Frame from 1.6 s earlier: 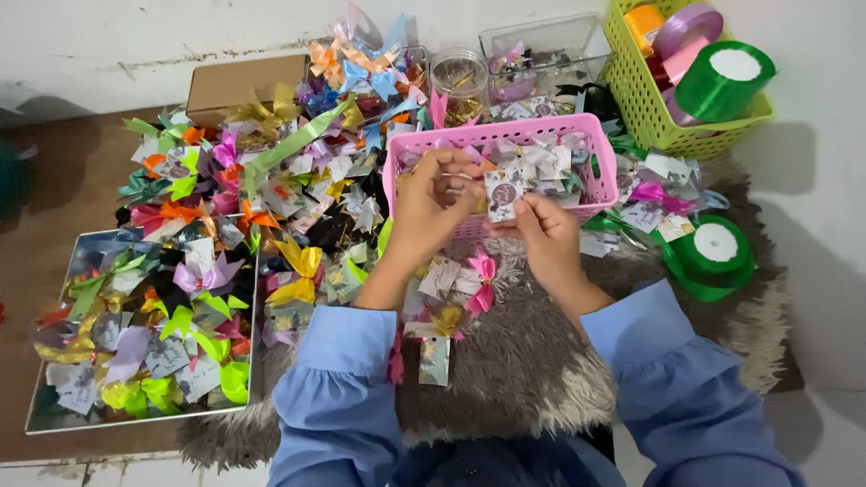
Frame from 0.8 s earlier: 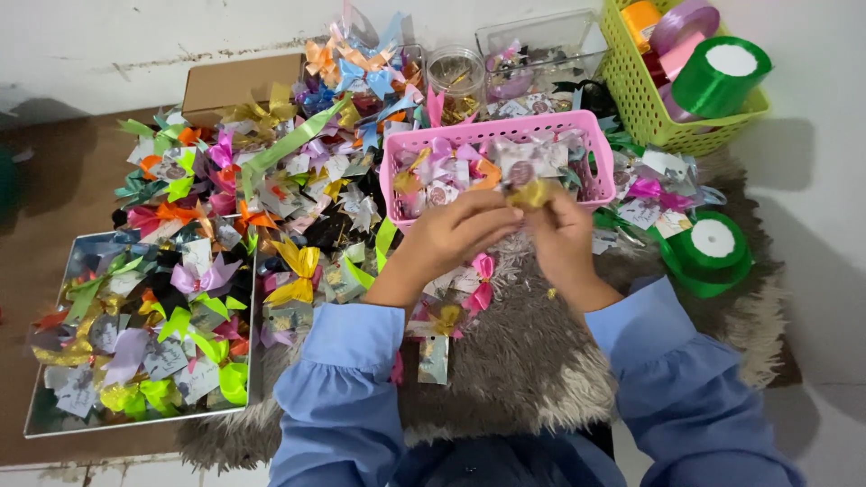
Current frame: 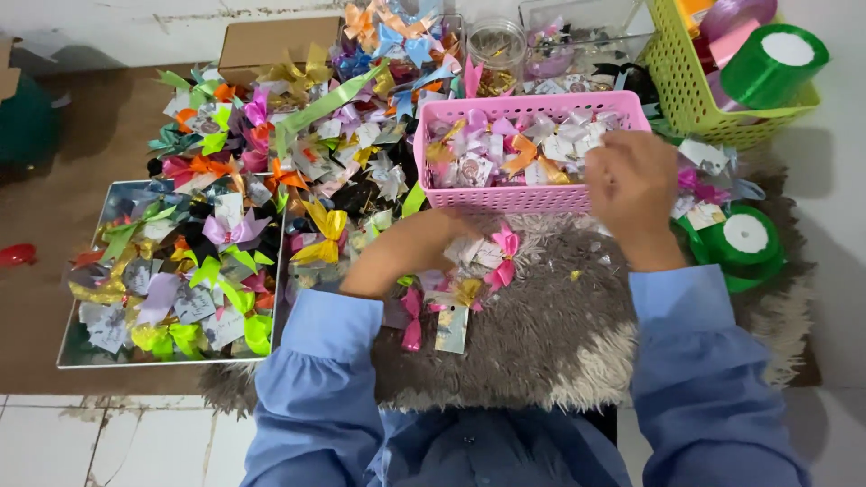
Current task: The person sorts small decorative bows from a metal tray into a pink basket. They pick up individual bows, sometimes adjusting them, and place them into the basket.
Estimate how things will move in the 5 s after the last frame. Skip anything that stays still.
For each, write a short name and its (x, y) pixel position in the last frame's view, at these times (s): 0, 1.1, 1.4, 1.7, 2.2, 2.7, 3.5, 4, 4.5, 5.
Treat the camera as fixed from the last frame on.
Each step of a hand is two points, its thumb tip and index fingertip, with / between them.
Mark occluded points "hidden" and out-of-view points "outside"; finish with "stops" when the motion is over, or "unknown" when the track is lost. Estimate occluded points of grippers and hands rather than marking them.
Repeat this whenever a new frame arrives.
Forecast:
small grey-green card packet: hidden (486, 208) (493, 215) (718, 124) hidden hidden hidden hidden hidden hidden
pink bow with white tag: (502, 257) (502, 257) (502, 257) (517, 275) (509, 227) (495, 200) (565, 148) stops
silver bow with tag: hidden hidden hidden hidden hidden hidden (385, 194) (385, 181) (390, 176) (395, 167)
left hand: (451, 267)/(480, 242) (463, 214)/(461, 205) (489, 242)/(485, 210) (499, 289)/(514, 260) (502, 243)/(497, 214) (484, 225)/(480, 214) (412, 196)/(388, 174) (406, 184)/(387, 168) (394, 181)/(388, 171) (388, 170)/(380, 159)
right hand: (588, 153)/(596, 160) (713, 114)/(731, 94) (502, 206)/(489, 200) (738, 120)/(743, 111) (511, 222)/(504, 213) (538, 194)/(508, 196) (555, 139)/(563, 121) (499, 208)/(499, 188) (450, 247)/(444, 238) (460, 231)/(453, 214)

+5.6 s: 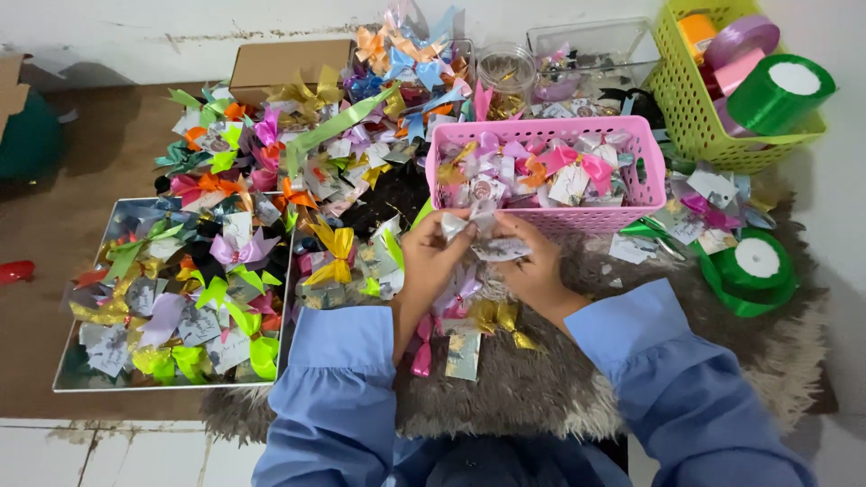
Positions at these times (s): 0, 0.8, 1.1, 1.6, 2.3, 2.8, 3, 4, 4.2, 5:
silver bow with tag: (478, 230) (467, 220) (476, 229) (475, 226) (484, 227) (490, 236) (493, 234) (648, 211) (683, 205) (683, 205)
left hand: (473, 229)/(467, 211) (460, 218)/(447, 204) (479, 233)/(464, 214) (470, 224)/(466, 209) (470, 228)/(457, 209) (490, 248)/(484, 221) (501, 266)/(479, 213) (390, 184)/(389, 177) (396, 182)/(391, 172) (359, 178)/(336, 157)
right hand: (487, 247)/(497, 215) (489, 258)/(497, 206) (489, 243)/(495, 226) (497, 234)/(499, 235) (508, 229)/(522, 204) (493, 233)/(495, 233) (499, 231)/(504, 234) (725, 108)/(742, 92) (533, 219)/(536, 203) (476, 236)/(475, 234)

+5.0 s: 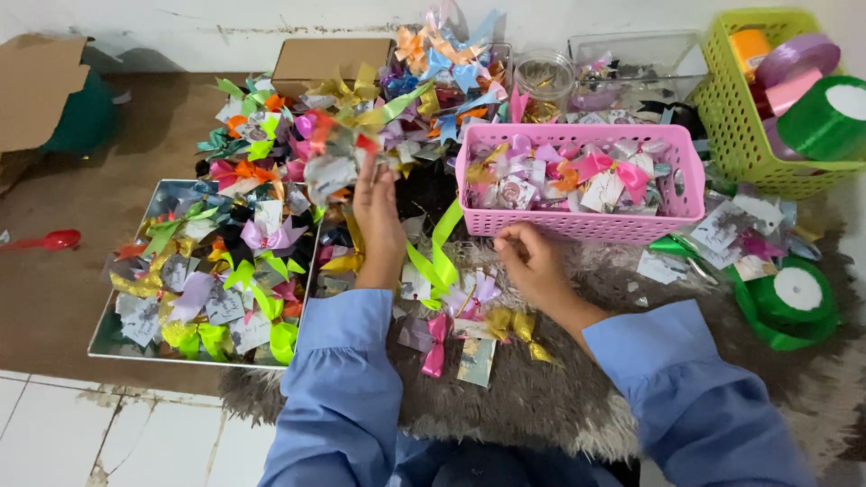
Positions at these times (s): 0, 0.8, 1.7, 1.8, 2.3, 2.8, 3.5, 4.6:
gold bow with white tag: (355, 146) (571, 194) (580, 170) (587, 160) stops
red-orange bow with card packet: (329, 146) (492, 363) (492, 363) (492, 363) (468, 329) (532, 241) (523, 213) (782, 267)
left hand: (387, 176)/(367, 153) (506, 238)/(508, 223) (480, 219)/(484, 203) (478, 216)/(484, 203) (480, 215)/(486, 202) (516, 274)/(493, 206) (461, 212)/(454, 192) (441, 201)/(466, 201)
right hand: (499, 242)/(498, 240) (562, 209)/(569, 209) (556, 205)/(574, 194) (554, 206)/(574, 182) (478, 337)/(472, 331) (544, 215)/(551, 216) (538, 230)/(554, 224) (650, 173)/(620, 188)

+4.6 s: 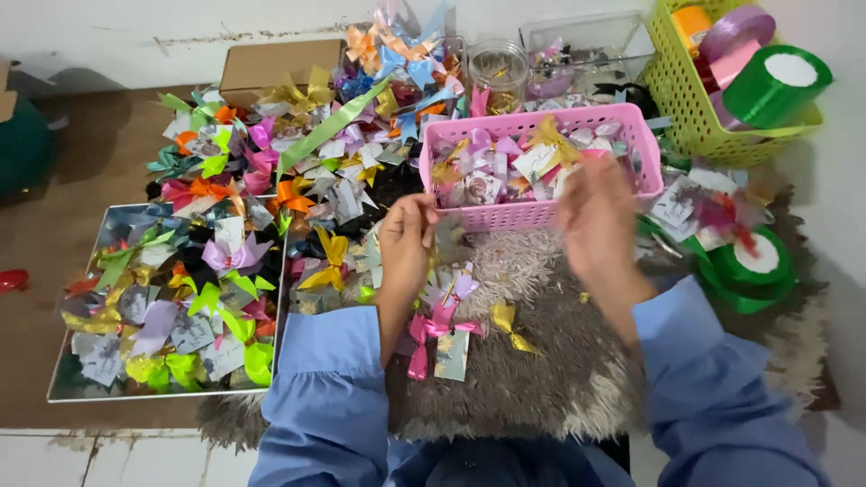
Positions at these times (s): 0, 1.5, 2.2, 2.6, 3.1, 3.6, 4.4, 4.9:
gold bow with white tag: hidden (452, 274) (481, 238) (506, 219) (482, 231) (487, 215) hidden hidden
left hand: (407, 201)/(433, 198) (408, 203)/(424, 208) (474, 235)/(479, 223) (478, 233)/(477, 216) (470, 229)/(463, 198) (476, 233)/(459, 195) (483, 180)/(494, 161) (523, 168)/(490, 182)
right hand: (608, 154)/(581, 171) (455, 290)/(451, 239) (488, 236)/(488, 229) (492, 233)/(486, 252) (491, 247)/(490, 228) (512, 225)/(501, 240) (479, 252)/(476, 274) (476, 255)/(476, 277)

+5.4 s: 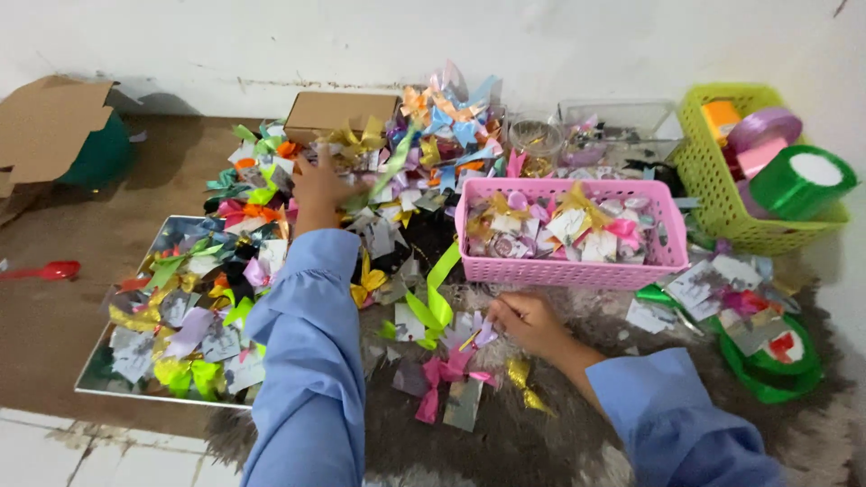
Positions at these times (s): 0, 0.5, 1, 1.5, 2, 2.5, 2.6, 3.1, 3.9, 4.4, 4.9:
bunch of assorted bows: (355, 181) (403, 177) (486, 259) (492, 328) stops
gold bow with clear packet: hidden hidden hidden (497, 289) (509, 271) (548, 194) (564, 181) (549, 211) stops
lilac bow with white tag: hidden hidden hidden (502, 281) (502, 281) (502, 281) (502, 281) (517, 273) (564, 283) (587, 217) (558, 235)
pink plastic basket: (571, 233) (571, 233) (578, 215) stops
long light green ribbon bow: (392, 162) (462, 177) (494, 172) (454, 226) stops
left hand: (373, 185)/(323, 147) (399, 167)/(387, 157) (483, 244)/(501, 209) (486, 285)/(509, 237) (491, 266)/(496, 225) (504, 222)/(495, 188) (491, 235)/(479, 220) (509, 281)/(481, 273) (525, 274)/(541, 278) (571, 254)/(559, 234) (554, 231)/(548, 208)
right hand: (492, 303)/(494, 324) (493, 300)/(486, 296) (537, 269)/(529, 257) (508, 293)/(513, 271) (522, 275)/(537, 258) (565, 198)/(588, 179) (575, 191)/(596, 178) (549, 266)/(546, 269) (583, 255)/(579, 257) (594, 234)/(605, 211) (564, 252)/(584, 211)

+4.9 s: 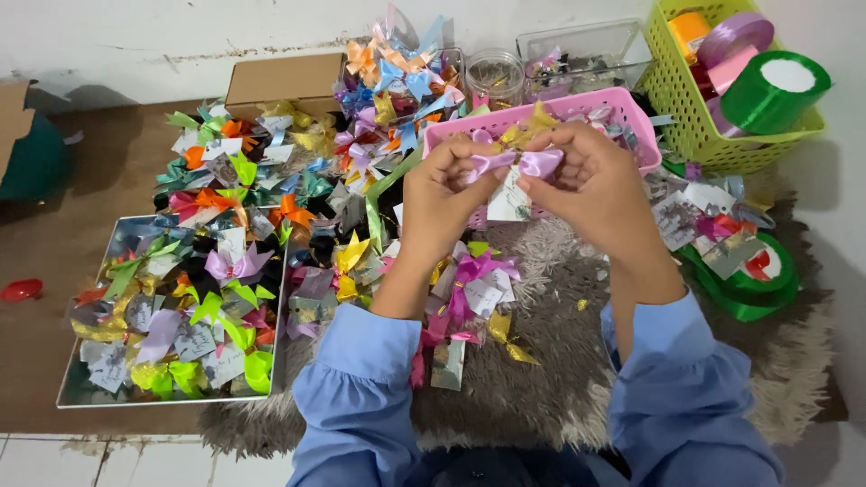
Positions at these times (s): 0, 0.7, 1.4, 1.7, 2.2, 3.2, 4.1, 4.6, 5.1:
lilac bow with white tag: (513, 173) (585, 144) stops
pale pink bow with tag: hidden (406, 217) (401, 215) (374, 105) (468, 109) (472, 161) (474, 147) hidden hidden
hot pink bow with tag: (399, 262) (399, 262) (399, 262) (399, 262) (399, 262) (399, 262) (449, 205) (478, 176) (487, 177)
left hand: (511, 171)/(501, 146) (383, 139)/(377, 121) (391, 205)/(401, 203) (349, 132)/(335, 126) (458, 150)/(444, 151) (492, 186)/(487, 181) (452, 179)/(465, 176) (460, 195)/(458, 187) (489, 193)/(489, 181)
right hand: (523, 191)/(540, 144) (625, 117)/(638, 86) (601, 123)/(600, 132) (597, 125)/(593, 129) (545, 167)/(551, 123) (543, 160)/(536, 164) (479, 209)/(471, 199) (511, 170)/(511, 146) (506, 173)/(502, 159)

